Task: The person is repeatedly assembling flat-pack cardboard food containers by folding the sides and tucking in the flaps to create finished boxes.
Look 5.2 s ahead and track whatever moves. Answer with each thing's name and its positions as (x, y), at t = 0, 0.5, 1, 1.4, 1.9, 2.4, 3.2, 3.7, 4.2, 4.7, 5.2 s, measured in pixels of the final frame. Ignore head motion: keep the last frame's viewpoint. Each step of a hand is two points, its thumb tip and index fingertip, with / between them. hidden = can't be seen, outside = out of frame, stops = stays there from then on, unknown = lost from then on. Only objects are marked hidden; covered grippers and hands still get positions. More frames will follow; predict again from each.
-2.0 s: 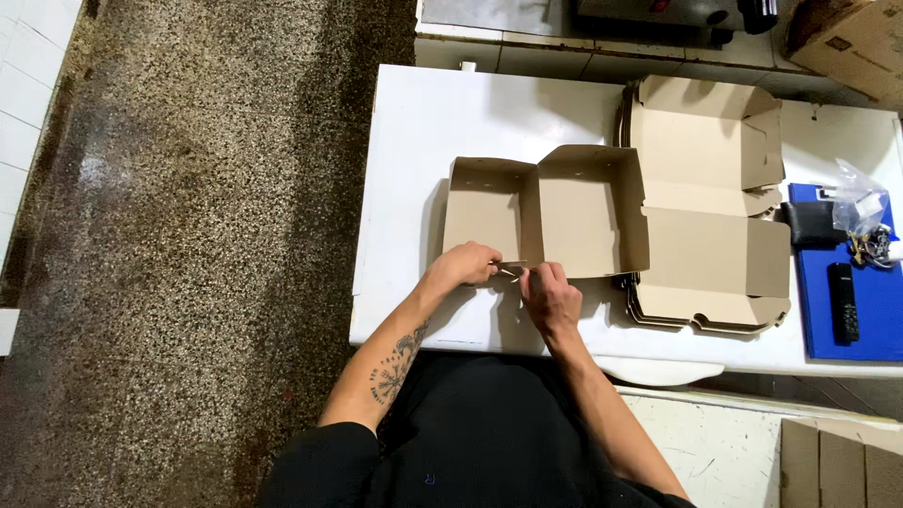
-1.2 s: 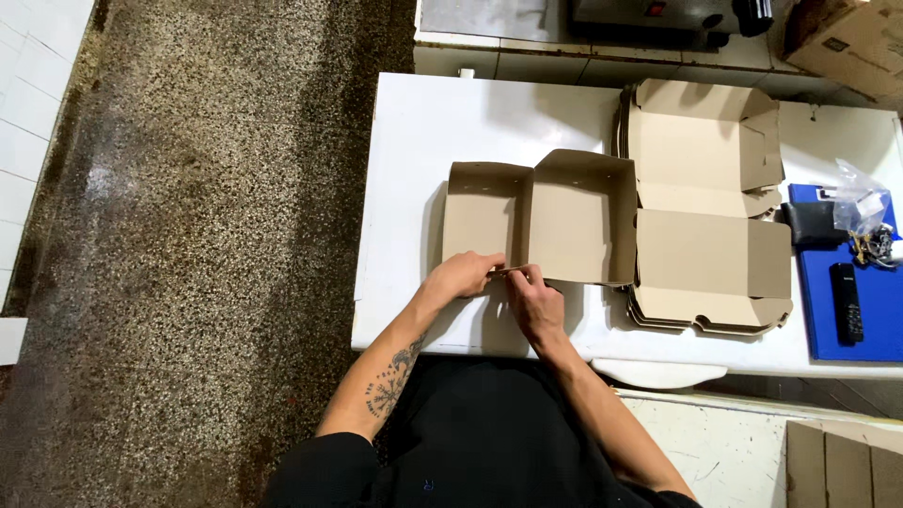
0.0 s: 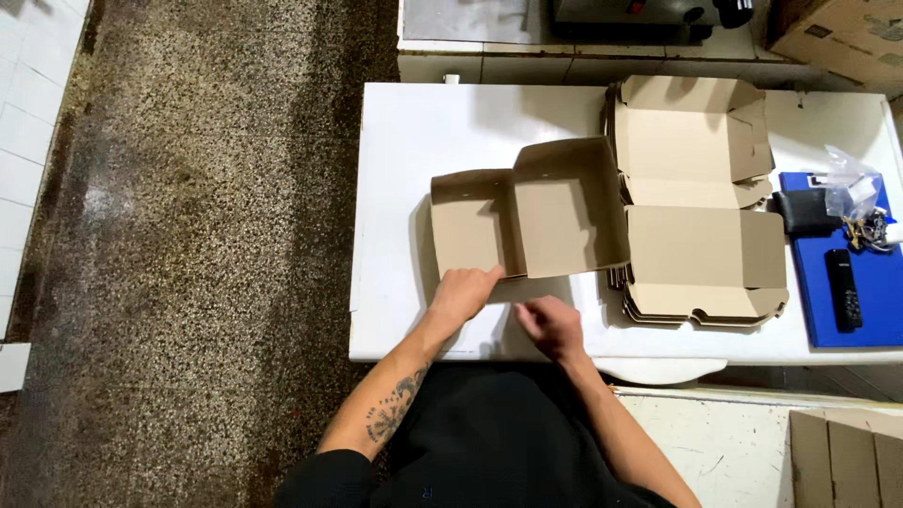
brown cardboard clamshell box: (525, 214) (528, 208) (516, 238) (507, 262) (509, 263) (602, 286) outside outside outside outside outside
left hand: (486, 286)/(499, 274) (501, 229)/(483, 217) (455, 229)/(461, 179) (439, 252)/(460, 244) (472, 284)/(455, 243) (556, 280)/(547, 258) outside outside outside outside (733, 473)/(721, 459)
right hand: (520, 305)/(523, 304) (580, 242)/(588, 217) (586, 253)/(595, 232) (578, 291)/(567, 260) (553, 302)/(574, 266) (642, 373)/(690, 351) outside outside outside outside outside

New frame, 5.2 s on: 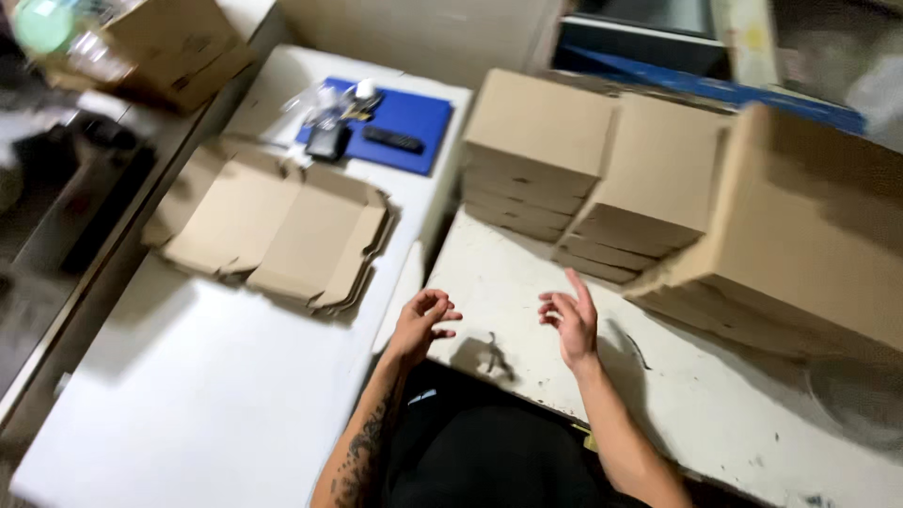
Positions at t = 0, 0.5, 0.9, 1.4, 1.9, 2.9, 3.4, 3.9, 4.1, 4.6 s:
brown cardboard clamshell box blank: (271, 223) (271, 223) (264, 218) (264, 211) (191, 308) (218, 436) (212, 445) (208, 452) (230, 445) (239, 451)
left hand: (448, 299)/(446, 297) (305, 343)/(306, 344) (248, 394)/(255, 396) (223, 418)/(238, 418) (204, 416)/(226, 403) (292, 427)/(279, 408) (262, 412)/(264, 405) (282, 419)/(282, 412) (300, 429)/(300, 427) (227, 379)/(197, 356)
right hand: (557, 295)/(572, 271) (404, 330)/(402, 322) (272, 308)/(278, 280) (274, 280)/(284, 281) (251, 352)/(212, 361) (327, 357)/(295, 359) (280, 373)/(272, 375) (266, 369)/(267, 365) (233, 358)/(239, 322) (259, 333)/(259, 330)

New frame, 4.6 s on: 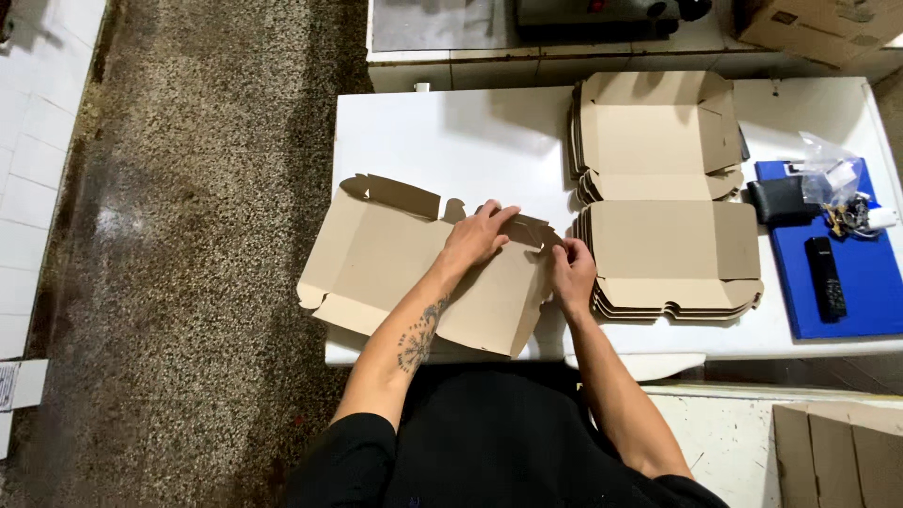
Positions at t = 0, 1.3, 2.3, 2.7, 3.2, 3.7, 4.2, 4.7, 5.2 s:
brown cardboard clamshell box blank: (430, 265) (422, 237) (421, 234) stops
left hand: (503, 242)/(516, 207) (494, 242)/(503, 238) (499, 258)/(498, 233) (493, 260)/(493, 241) (499, 261)/(498, 236) (498, 265)/(500, 242) (500, 264)/(503, 233) (509, 255)/(503, 224) (512, 244)/(498, 218)
right hand: (555, 248)/(554, 244) (539, 274)/(534, 270) (539, 285)/(537, 279) (537, 288)/(533, 277) (535, 293)/(534, 273) (520, 290)/(526, 259) (526, 300)/(530, 260) (523, 274)/(521, 267) (525, 270)/(518, 266)

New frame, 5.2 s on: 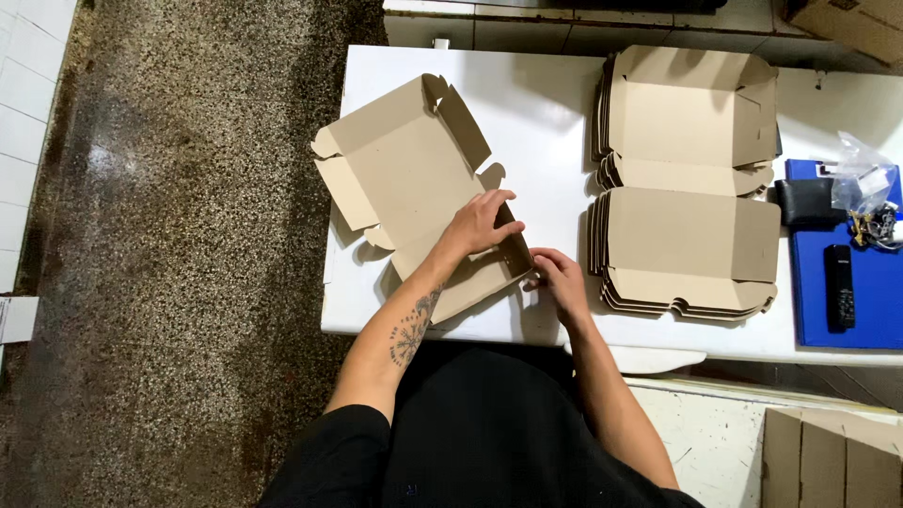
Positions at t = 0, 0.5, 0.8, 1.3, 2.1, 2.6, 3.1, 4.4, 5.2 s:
brown cardboard clamshell box blank: (425, 202) (425, 199) (425, 199) (461, 181) (441, 194) (446, 194) (441, 191) (442, 196) (460, 183)
left hand: (525, 227)/(513, 197) (526, 225)/(514, 194) (527, 222)/(516, 193) (483, 270)/(511, 227) (460, 278)/(462, 238) (485, 249)/(489, 243) (487, 253)/(490, 246) (427, 264)/(433, 259) (459, 252)/(459, 249)
right hand: (535, 256)/(528, 250) (534, 260)/(530, 252) (540, 264)/(537, 254) (533, 266)/(530, 258) (524, 257)/(530, 254) (554, 270)/(551, 260) (522, 258)/(517, 256) (521, 263)/(523, 258) (516, 264)/(518, 261)

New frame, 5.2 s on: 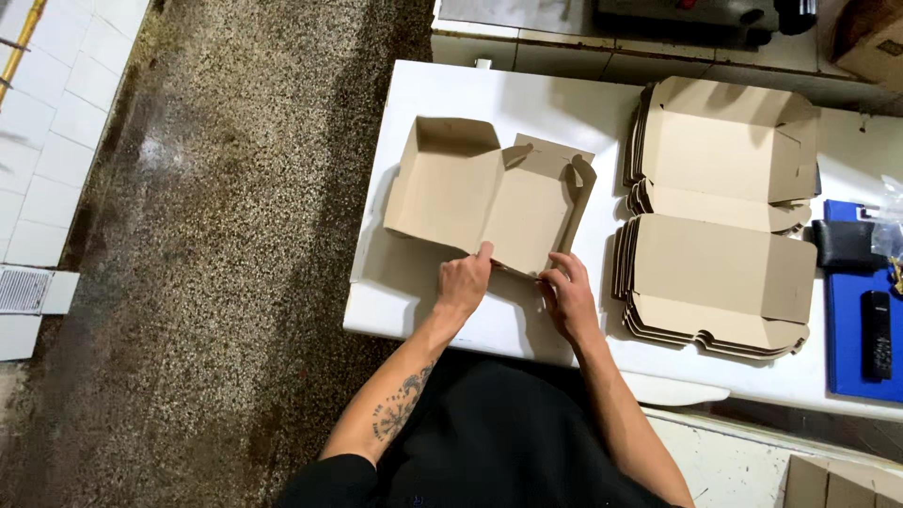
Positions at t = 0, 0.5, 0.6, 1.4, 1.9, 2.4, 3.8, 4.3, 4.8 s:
brown cardboard clamshell box blank: (491, 198) (478, 180) (481, 181) (481, 205) (503, 209) (517, 210) (523, 207) stops
left hand: (484, 265)/(484, 261) (467, 263)/(459, 242) (465, 263)/(469, 247) (474, 275)/(474, 266) (466, 307)/(460, 303) (434, 291)/(436, 288) (441, 276)/(442, 270) (449, 283)/(452, 271) (459, 275)/(457, 268)
right hand: (539, 281)/(541, 278) (505, 331)/(496, 297) (525, 311)/(520, 286) (523, 297)/(521, 287) (489, 290)/(499, 273) (504, 266)/(509, 255) (515, 273)/(502, 264) (508, 278)/(502, 277) (508, 276)/(505, 276)

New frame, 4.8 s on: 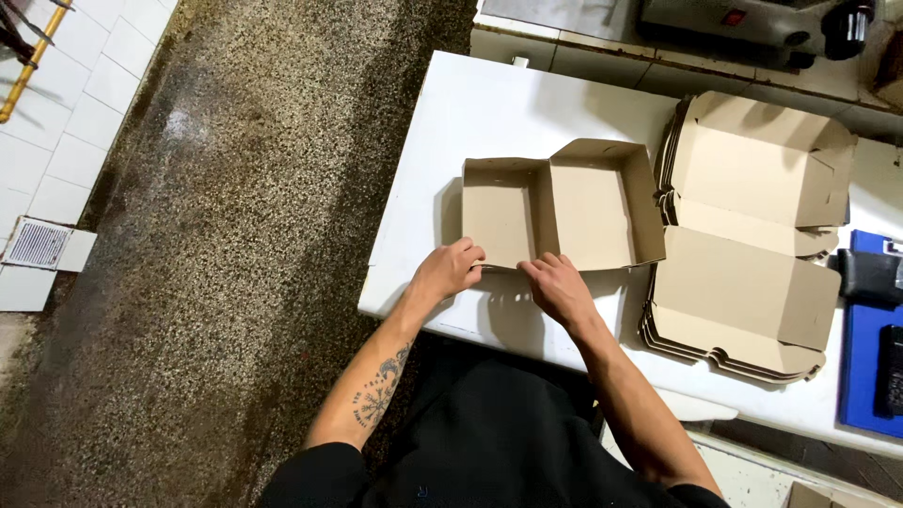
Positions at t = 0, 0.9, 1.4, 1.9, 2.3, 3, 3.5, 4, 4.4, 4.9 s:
brown cardboard clamshell box blank: (556, 209) (555, 207) (553, 211) (547, 211) (536, 202) (539, 205) (533, 202) (534, 202) (529, 203) (522, 214)
left hand: (480, 268)/(479, 262) (473, 271)/(471, 272) (507, 289)/(508, 280) (507, 260)/(503, 262) (507, 255)/(502, 258) (504, 275)/(515, 264) (505, 273)/(521, 266) (513, 276)/(522, 265) (502, 289)/(507, 282) (465, 199)/(430, 164)
right hand: (530, 274)/(526, 274) (546, 272)/(536, 266) (539, 280)/(533, 276) (552, 276)/(547, 278) (548, 279)/(544, 279) (536, 267)/(534, 265) (529, 272)/(524, 266) (544, 270)/(542, 269) (592, 236)/(606, 243) (590, 249)/(605, 205)

